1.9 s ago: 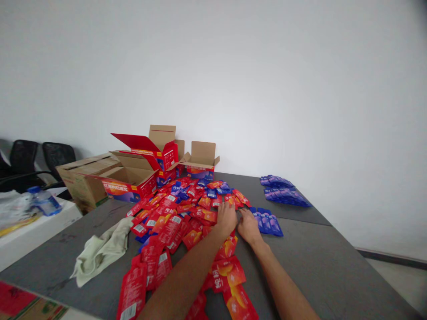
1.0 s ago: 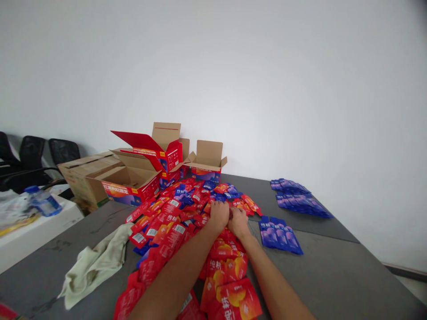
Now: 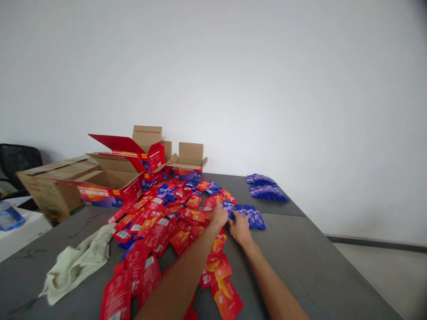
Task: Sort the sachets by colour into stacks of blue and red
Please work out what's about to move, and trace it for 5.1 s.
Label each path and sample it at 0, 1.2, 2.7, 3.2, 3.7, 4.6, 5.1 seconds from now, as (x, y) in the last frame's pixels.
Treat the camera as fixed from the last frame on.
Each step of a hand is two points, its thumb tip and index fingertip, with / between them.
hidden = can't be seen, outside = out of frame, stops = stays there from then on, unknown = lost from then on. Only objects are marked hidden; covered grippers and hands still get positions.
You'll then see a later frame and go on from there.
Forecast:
blue sachet: (228, 209) (239, 217) (240, 217) (240, 217) (240, 217) (240, 217) (246, 217)
blue sachet: hidden hidden (211, 186) (214, 195) (235, 213) (234, 216) (239, 217)
row of blue sachets: (250, 217) (255, 219) (256, 218) (256, 218) (256, 218) (258, 219) (262, 219)
right hand: (230, 219)/(231, 211) (252, 231)/(249, 221) (217, 204)/(214, 201) (217, 204)/(218, 198) (239, 225)/(237, 218) (256, 231)/(253, 224) (263, 232)/(258, 222)

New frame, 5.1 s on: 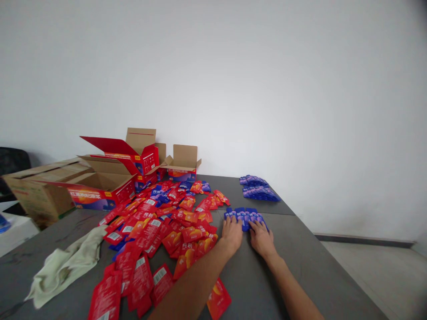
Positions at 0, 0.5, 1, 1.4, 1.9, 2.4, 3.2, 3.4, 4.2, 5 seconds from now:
blue sachet: hidden hidden (126, 183) (126, 183) (134, 185) (145, 185) (226, 210) (237, 213) (233, 218) (231, 219)
left hand: (241, 229)/(241, 221) (220, 220)/(221, 213) (192, 207)/(194, 202) (168, 198)/(168, 196) (160, 197)/(161, 195) (160, 186)/(163, 185) unknown
right hand: (253, 230)/(249, 221) (228, 221)/(223, 213) (198, 208)/(195, 207) (180, 204)/(176, 207) (174, 203)/(170, 206) (178, 201)/(179, 193) (233, 212)/(235, 209) (244, 215)/(243, 211) (261, 228)/(258, 219) (235, 219)/(233, 212)

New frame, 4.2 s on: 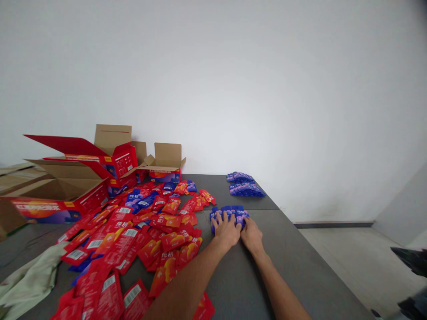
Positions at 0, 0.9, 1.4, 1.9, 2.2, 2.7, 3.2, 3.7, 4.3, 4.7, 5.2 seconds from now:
blue sachet: hidden hidden (140, 200) (146, 200) (142, 197) (178, 208) (220, 209) (216, 218) stops
left hand: (239, 224)/(233, 215) (215, 220)/(211, 209) (162, 209)/(162, 203) (151, 206)/(150, 202) (145, 205)/(149, 203) (178, 212)/(176, 206) unknown
right hand: (246, 226)/(243, 217) (220, 220)/(218, 212) (173, 212)/(169, 209) (167, 212)/(162, 210) (166, 213)/(161, 211) (181, 219)/(184, 208) (226, 222)/(224, 214) (243, 229)/(240, 219) (247, 232)/(244, 219) (235, 229)/(234, 219) (199, 224)/(196, 217)

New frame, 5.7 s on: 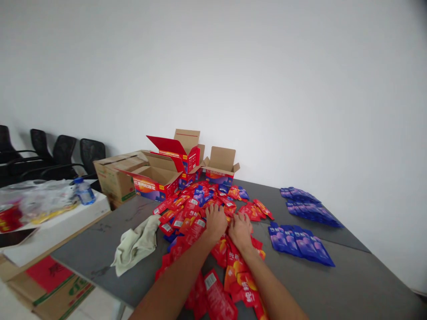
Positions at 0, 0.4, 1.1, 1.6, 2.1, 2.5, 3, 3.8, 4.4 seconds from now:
blue sachet: hidden hidden hidden (247, 198) (282, 227) (279, 234) (280, 234) (278, 238) (278, 238)
left hand: (223, 214)/(222, 207) (203, 199)/(204, 197) (210, 195)/(212, 193) (240, 201)/(244, 202) (280, 237)/(286, 235) (295, 249)/(294, 236) (302, 255)/(296, 239) (233, 224)/(232, 215) (193, 215)/(195, 213)
right hand: (234, 220)/(232, 215) (211, 207)/(207, 204) (220, 206)/(216, 203) (244, 217)/(248, 202) (286, 244)/(284, 229) (303, 252)/(299, 237) (306, 256)/(304, 240) (243, 227)/(239, 220) (203, 225)/(200, 221)

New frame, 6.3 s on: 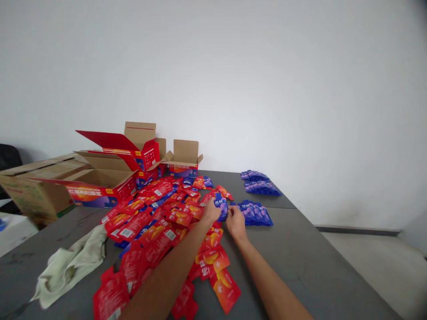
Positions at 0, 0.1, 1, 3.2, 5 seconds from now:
right hand: (231, 211)/(227, 209) (235, 216)/(230, 212) (243, 227)/(238, 214) (185, 215)/(181, 213) (240, 221)/(238, 210)

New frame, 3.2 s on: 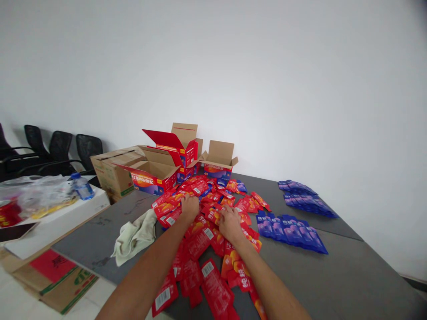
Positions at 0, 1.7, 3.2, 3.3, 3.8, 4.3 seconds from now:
blue sachet: hidden (276, 220) (266, 225) stops
left hand: (197, 203)/(199, 204) (278, 229)/(277, 223) (215, 202)/(216, 202) (214, 200)/(215, 200) (215, 199)/(214, 198) (213, 201)/(214, 197)
right hand: (224, 218)/(219, 215) (286, 240)/(283, 226) (234, 217)/(229, 207) (230, 216)/(225, 205) (230, 215)/(225, 204) (233, 217)/(227, 207)

